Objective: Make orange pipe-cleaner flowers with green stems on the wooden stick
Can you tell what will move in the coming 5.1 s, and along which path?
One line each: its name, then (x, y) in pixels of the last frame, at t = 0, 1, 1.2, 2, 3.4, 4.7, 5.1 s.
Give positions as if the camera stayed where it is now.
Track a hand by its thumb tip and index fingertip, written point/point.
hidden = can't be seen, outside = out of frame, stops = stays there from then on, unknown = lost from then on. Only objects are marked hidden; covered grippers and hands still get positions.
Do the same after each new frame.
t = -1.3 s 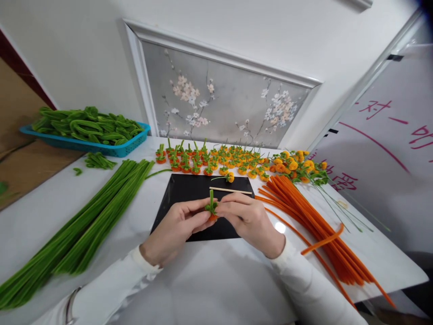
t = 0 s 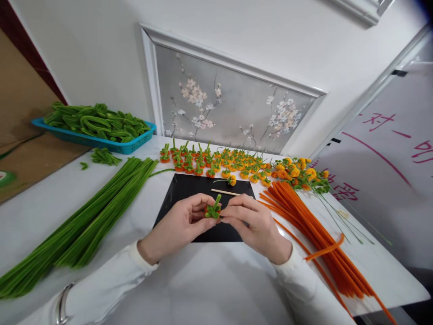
orange pipe-cleaner flower with green stem: (213, 211) (213, 210) (213, 210) (214, 211) (212, 221) (213, 210) (211, 226)
left hand: (220, 221)/(220, 210) (216, 217)/(221, 202) (215, 212)/(220, 203) (217, 217)/(223, 202) (211, 222)/(225, 219) (210, 210)/(217, 213) (211, 219)/(219, 226)
right hand: (229, 216)/(220, 217) (225, 218)/(222, 223) (223, 218)/(219, 222) (223, 217)/(218, 216) (220, 220)/(213, 222) (223, 212)/(214, 212) (219, 226)/(215, 229)

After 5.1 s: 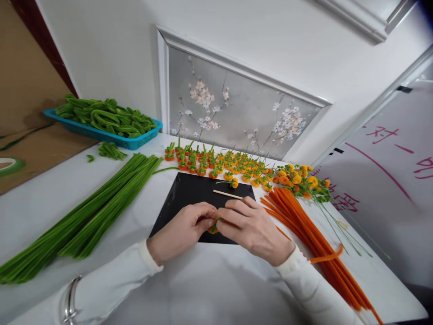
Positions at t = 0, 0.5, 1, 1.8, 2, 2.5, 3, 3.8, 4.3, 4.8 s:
orange pipe-cleaner flower with green stem: (214, 226) (210, 235) (213, 211) (210, 212) (213, 207) (218, 212) (224, 211) (218, 220) (215, 214) (220, 218)
left hand: (214, 220)/(221, 226) (213, 234)/(223, 236) (209, 216)/(219, 216) (211, 205)/(218, 203) (213, 210)/(218, 197) (205, 217)/(227, 211) (214, 218)/(226, 195) (219, 217)/(221, 211) (219, 214)/(217, 207) (219, 215)/(221, 215)
right hand: (221, 227)/(218, 229) (219, 237)/(216, 237) (217, 221)/(214, 220) (223, 216)/(213, 214) (226, 207)/(216, 209) (220, 206)/(220, 213) (229, 207)/(230, 214) (225, 219)/(222, 222) (227, 213)/(222, 214) (220, 215)/(222, 220)

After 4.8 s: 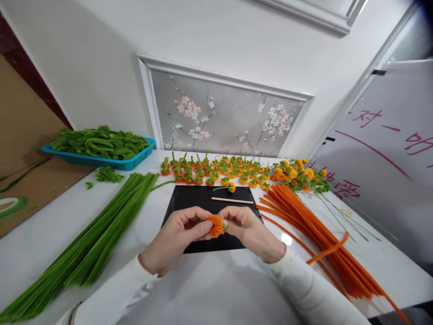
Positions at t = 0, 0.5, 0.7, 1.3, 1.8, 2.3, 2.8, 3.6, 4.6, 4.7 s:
orange pipe-cleaner flower with green stem: (216, 226) (215, 233) (211, 225) (214, 224) (213, 221) (215, 221) (210, 212) (213, 219) stops
left hand: (215, 224)/(217, 223) (214, 228)/(219, 228) (212, 223)/(211, 223) (214, 232)/(220, 215) (213, 226)/(217, 217) (216, 227)/(219, 217) (211, 221)/(211, 203) (212, 215)/(214, 212) (217, 226)/(220, 207) (217, 227)/(222, 209)
right hand: (216, 223)/(219, 228) (223, 225)/(217, 230) (227, 213)/(222, 211) (221, 221)/(219, 221) (218, 224)/(216, 219) (218, 222)/(219, 218) (219, 216)/(220, 212) (218, 222)/(215, 221) (225, 210)/(221, 210) (222, 217)/(220, 214)

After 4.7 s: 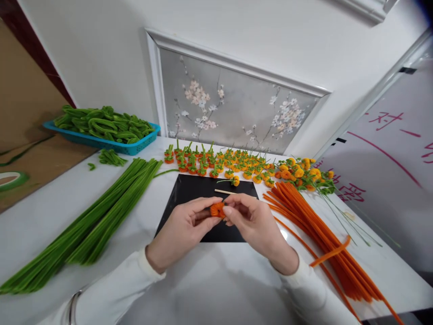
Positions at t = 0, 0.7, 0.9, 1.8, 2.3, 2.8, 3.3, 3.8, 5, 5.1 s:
left hand: (220, 219)/(227, 201) (215, 213)/(220, 206) (214, 213)/(220, 210) (218, 215)/(223, 200) (218, 211)/(223, 199) (220, 214)/(222, 206) (217, 214)/(221, 209) (216, 218)/(217, 198) (219, 216)/(220, 218) (217, 217)/(220, 219)
right hand: (227, 208)/(224, 206) (225, 213)/(220, 210) (224, 215)/(218, 211) (226, 205)/(222, 203) (230, 206)/(224, 201) (229, 210)/(221, 210) (227, 216)/(218, 210) (226, 215)/(219, 205) (224, 212)/(219, 213) (224, 213)/(219, 215)

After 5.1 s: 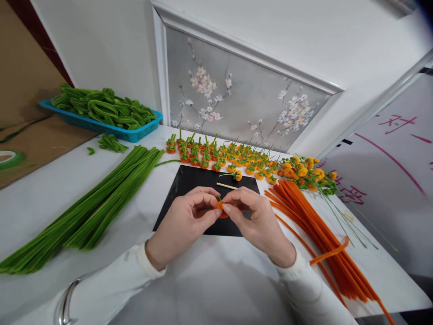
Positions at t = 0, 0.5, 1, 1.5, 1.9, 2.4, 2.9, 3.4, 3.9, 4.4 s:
orange pipe-cleaner flower with green stem: (221, 209) (220, 207) (221, 202) (223, 201) (222, 203) (223, 205) (223, 203) (206, 181) (206, 177) (181, 180)
left hand: (220, 210)/(222, 211) (220, 207)/(221, 206) (220, 201)/(219, 191) (225, 210)/(225, 191) (222, 210)/(225, 196) (214, 209)/(225, 198) (217, 209)/(224, 198) (207, 188)/(205, 177) (201, 176)/(204, 174) (186, 184)/(186, 180)
right hand: (227, 206)/(222, 208) (229, 206)/(217, 205) (236, 199)/(224, 188) (228, 208)/(223, 194) (226, 208)/(222, 198) (230, 201)/(225, 200) (230, 201)/(224, 196) (233, 192)/(228, 183) (220, 179)/(212, 183) (190, 181)/(192, 185)

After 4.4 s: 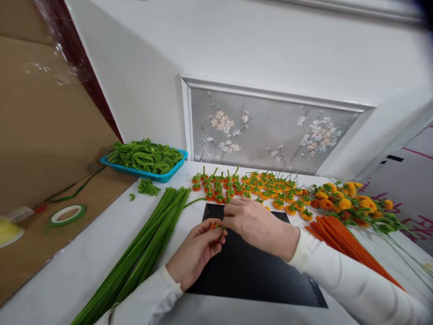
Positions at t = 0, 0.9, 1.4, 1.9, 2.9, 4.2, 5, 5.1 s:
orange pipe-cleaner flower with green stem: (218, 227) (193, 183) (204, 177) stops
long curved orange pipe cleaner: outside outside outside outside (400, 300) (236, 292) (224, 301) (223, 302)
orange pipe cleaner with a bent end: outside outside outside outside outside (279, 243) (310, 277) (312, 276)
left hand: (224, 230)/(223, 226) (213, 229)/(219, 232) (218, 227)/(223, 226) (230, 224)/(237, 215) (294, 241)/(303, 243) (255, 234)/(250, 234) (245, 229)/(243, 239) (247, 229)/(246, 240)
right hand: (226, 227)/(228, 230) (200, 183)/(200, 185) (253, 152)/(248, 149) (411, 281)/(373, 268) (339, 250)/(328, 243) (249, 231)/(247, 224) (254, 238)/(237, 236) (256, 237)/(239, 235)

